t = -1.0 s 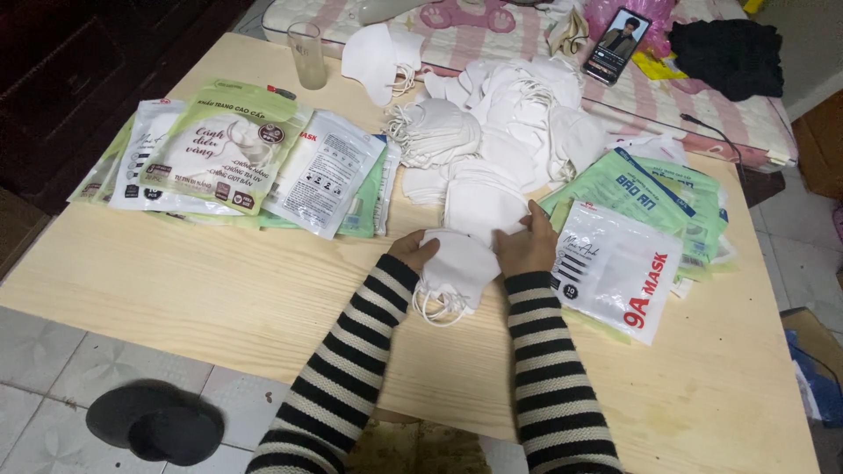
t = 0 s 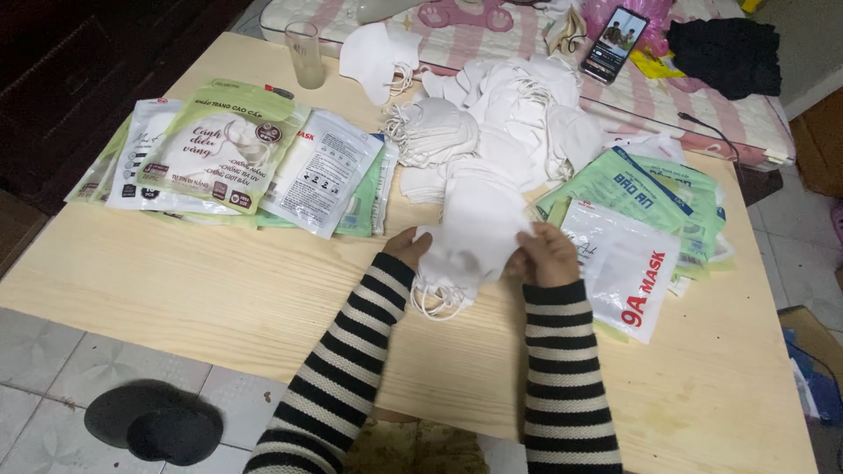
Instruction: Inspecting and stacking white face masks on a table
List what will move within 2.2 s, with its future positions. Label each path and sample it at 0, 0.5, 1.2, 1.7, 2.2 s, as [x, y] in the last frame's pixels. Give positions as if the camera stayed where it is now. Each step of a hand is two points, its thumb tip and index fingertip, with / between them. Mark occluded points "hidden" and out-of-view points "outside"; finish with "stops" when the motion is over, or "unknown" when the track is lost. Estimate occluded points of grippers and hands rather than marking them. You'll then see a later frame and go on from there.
white face mask: [478, 237] [455, 255] [452, 259] [452, 259] hidden
white face mask: hidden [483, 201] [481, 207] [517, 199] [453, 261]
left hand: [429, 233]/[430, 228] [426, 240]/[427, 223] [423, 238]/[428, 208] [428, 239]/[438, 229] [433, 230]/[433, 230]
right hand: [522, 233]/[526, 229] [483, 248]/[485, 244] [493, 232]/[521, 207] [553, 216]/[559, 216] [484, 239]/[488, 235]

